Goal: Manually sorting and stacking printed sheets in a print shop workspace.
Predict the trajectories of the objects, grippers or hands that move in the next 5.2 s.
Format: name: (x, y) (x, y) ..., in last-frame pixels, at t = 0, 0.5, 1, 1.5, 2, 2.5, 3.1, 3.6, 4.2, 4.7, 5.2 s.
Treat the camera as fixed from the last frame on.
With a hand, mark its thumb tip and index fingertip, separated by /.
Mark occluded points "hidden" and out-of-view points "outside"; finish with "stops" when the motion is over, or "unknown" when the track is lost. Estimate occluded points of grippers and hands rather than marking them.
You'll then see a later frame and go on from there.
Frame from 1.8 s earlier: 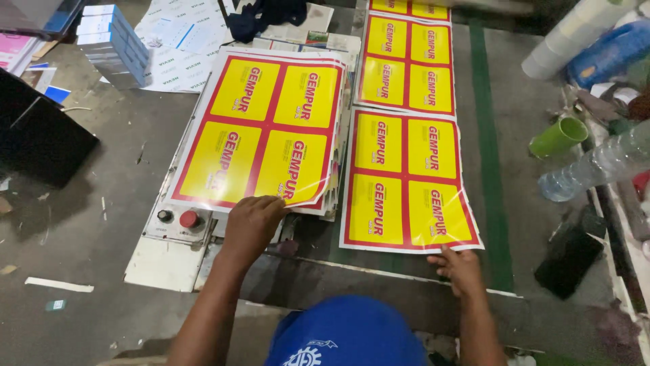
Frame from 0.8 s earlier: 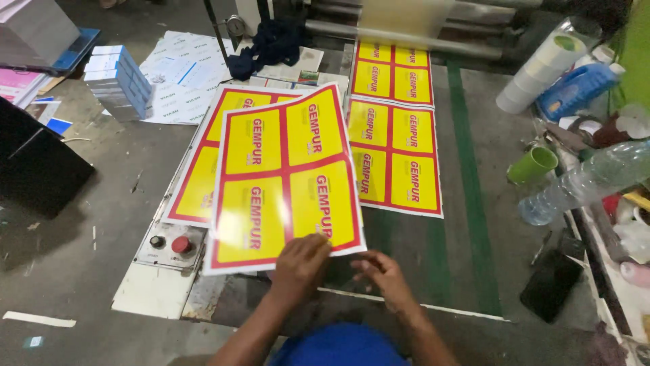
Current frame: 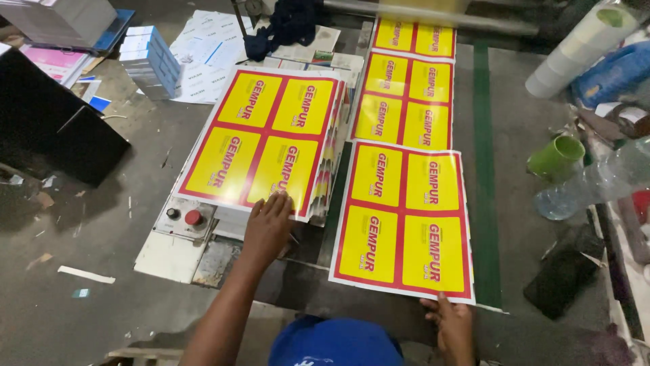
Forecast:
yellow and red printed sheet: (402, 211) (366, 171) (364, 67) (364, 67) (364, 67) (364, 67) (364, 67) (364, 67) (364, 67) (364, 67) hidden
yellow and red printed sheet: (266, 132) (267, 136) (279, 161) (334, 187) (398, 223) (388, 211) (388, 182) (364, 72) stops
yellow and red printed sheet: hidden hidden (263, 137) (263, 137) (263, 137) (266, 143) (262, 147) (291, 177) (371, 200) (401, 224) (386, 191)
yellow and red printed sheet: hidden hidden hidden hidden hidden hidden hidden (225, 129) (225, 129) (263, 132) (262, 137)
left hand: (290, 219)/(289, 200) (289, 221)/(289, 216) (328, 252)/(328, 238) (340, 259)/(339, 243) (284, 228)/(282, 219) (278, 215)/(278, 207) (279, 220)/(277, 208) (353, 263)/(349, 251) (295, 230)/(285, 202) (277, 219)/(279, 207) (272, 199)/(267, 195)
right hand: (441, 294)/(441, 286) (435, 260)/(433, 258) (397, 268)/(395, 260) (403, 269)/(402, 262) (462, 313)/(460, 309) (449, 295)/(449, 291) (449, 253)/(444, 254) (372, 262)/(368, 257) (444, 293)/(441, 286) (460, 318)/(459, 314) (441, 267)/(438, 266)

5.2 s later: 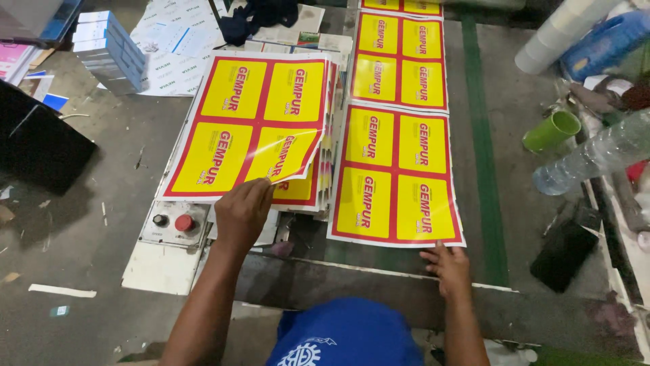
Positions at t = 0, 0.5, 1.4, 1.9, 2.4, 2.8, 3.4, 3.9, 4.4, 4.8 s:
yellow and red printed sheet: (395, 171) (401, 33) (401, 33) (401, 33) (401, 33) (401, 33) (401, 33) (401, 33) hidden hidden
yellow and red printed sheet: (258, 122) (295, 157) (406, 201) (404, 193) (395, 23) stops
yellow and red printed sheet: hidden (214, 116) (214, 116) (260, 119) (259, 124) (299, 156) (370, 181) (411, 205) (396, 182) (394, 147)
yellow and red printed sheet: hidden hidden hidden hidden hidden (216, 118) (216, 118) (258, 116) (261, 119) (275, 140)
left hand: (272, 188)/(266, 184) (359, 250)/(359, 237) (288, 213)/(281, 196) (279, 193)/(276, 187) (262, 185)/(259, 176) (354, 241)/(354, 229) (309, 210)/(307, 201) (277, 203)/(277, 198) (283, 191)/(278, 188) (306, 220)/(304, 211)
right hand: (440, 242)/(437, 241) (388, 252)/(382, 242) (469, 291)/(466, 285) (450, 284)/(447, 280) (440, 250)/(436, 247) (392, 251)/(387, 238) (428, 262)/(425, 258) (460, 289)/(458, 283) (439, 257)/(438, 253) (425, 260)/(421, 254)

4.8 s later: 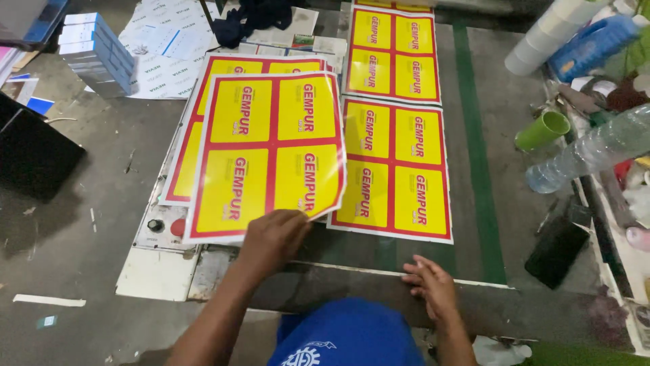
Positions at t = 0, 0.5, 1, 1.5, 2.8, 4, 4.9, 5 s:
yellow and red printed sheet: (272, 145) (319, 176) (394, 198) (408, 207) (386, 59) stops
yellow and red printed sheet: (195, 127) (195, 127) (195, 127) (255, 122) (308, 168) (394, 200) (385, 42) (385, 42)
yellow and red printed sheet: hidden hidden hidden hidden (225, 123) (255, 124) (290, 158) (299, 167)
left hand: (304, 224)/(301, 216) (378, 270)/(375, 255) (293, 218)/(283, 191) (270, 202)/(275, 191) (372, 269)/(364, 250) (272, 197)/(269, 193) (347, 240)/(346, 228) (365, 255)/(361, 242)
right hand: (421, 263)/(416, 257) (391, 252)/(386, 247) (454, 281)/(451, 275) (453, 292)/(450, 288) (376, 252)/(369, 243) (440, 284)/(438, 278) (390, 250)/(384, 239) (378, 249)/(370, 241)

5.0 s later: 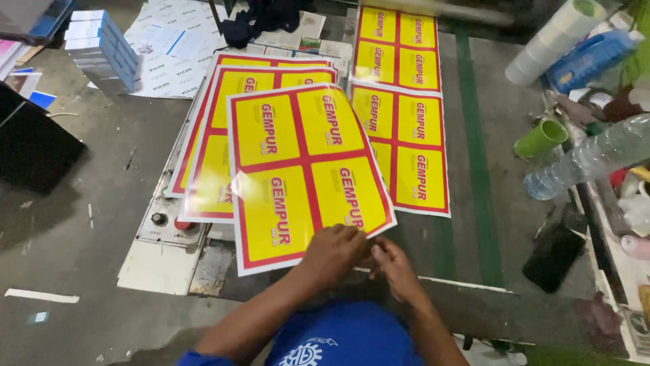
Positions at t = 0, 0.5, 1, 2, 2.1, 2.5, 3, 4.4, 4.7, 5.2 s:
yellow and red printed sheet: (306, 163) (361, 173) (406, 197) (396, 41) stops
yellow and red printed sheet: (221, 137) (221, 137) (267, 124) (274, 143) (290, 153) (321, 173) (384, 196) (388, 53) stops
yellow and red printed sheet: hidden hidden hidden (202, 122) (202, 122) (202, 122) (202, 122) (288, 154) (314, 175) (368, 191)
left hand: (364, 254)/(361, 241) (321, 223)/(318, 211) (281, 211)/(280, 196) (295, 222)/(297, 208) (326, 234)/(327, 223) (374, 276)/(370, 249) (294, 221)/(281, 190) (331, 238)/(330, 231) (370, 269)/(366, 255) (294, 210)/(289, 200)
right hand: (376, 250)/(367, 242) (420, 257)/(417, 253) (449, 289)/(447, 285) (424, 262)/(419, 257) (407, 258)/(402, 251) (382, 249)/(379, 243) (439, 274)/(436, 270) (398, 258)/(393, 251) (376, 250)/(371, 242) (424, 267)/(424, 260)

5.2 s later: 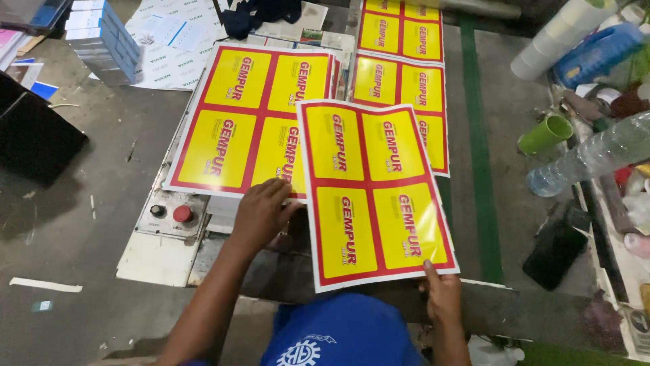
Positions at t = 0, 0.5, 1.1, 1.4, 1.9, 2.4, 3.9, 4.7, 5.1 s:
yellow and red printed sheet: (370, 185) (401, 205) (397, 172) (412, 15) stops
yellow and red printed sheet: (259, 112) (260, 115) (263, 117) (257, 117) (299, 160) (355, 177) (401, 98) stops
yellow and red printed sheet: hidden hidden hidden hidden (193, 111) (193, 111) (338, 162) (388, 196) (394, 210)
yellow and red printed sheet: hidden hidden hidden hidden hidden hidden (265, 122) (265, 122) (250, 128)
left hand: (295, 205)/(290, 194) (279, 201)/(281, 190) (274, 196)/(277, 192) (254, 179)/(252, 169) (355, 254)/(352, 242) (299, 226)/(300, 213) (336, 242)/(337, 233) (306, 210)/(292, 189) (282, 213)/(283, 195)
right hand: (425, 263)/(425, 257) (451, 289)/(451, 282) (437, 241)/(434, 242) (440, 261)/(434, 256) (373, 244)/(362, 242) (412, 265)/(412, 261) (396, 248)/(390, 241) (432, 269)/(430, 262) (441, 285)/(438, 277)

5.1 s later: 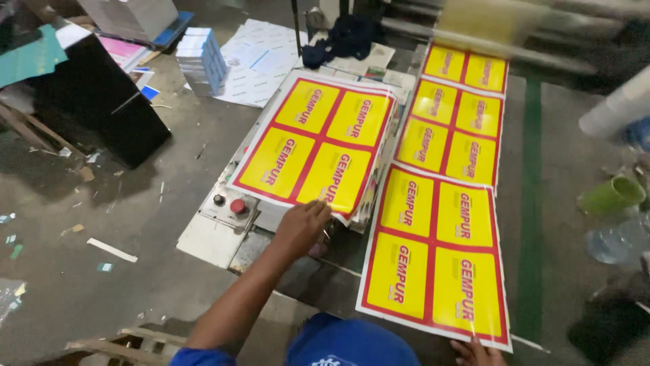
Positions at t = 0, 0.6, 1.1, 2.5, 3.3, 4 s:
yellow and red printed sheet: (432, 242) (453, 206) (475, 99) stops
yellow and red printed sheet: (319, 139) (353, 138) (345, 142) (441, 232) (442, 186) (442, 186)
yellow and red printed sheet: hidden hidden hidden (326, 147) (342, 165) (408, 200)
left hand: (322, 225)/(327, 209) (329, 221)/(329, 212) (312, 200)/(311, 191) (313, 221)/(315, 207) (341, 246)/(345, 230) (361, 243)/(362, 227)
right hand: (474, 339)/(472, 330) (466, 306)/(461, 303) (460, 269)/(455, 266) (478, 336)/(475, 331) (454, 295)/(451, 288) (446, 295)/(443, 289)

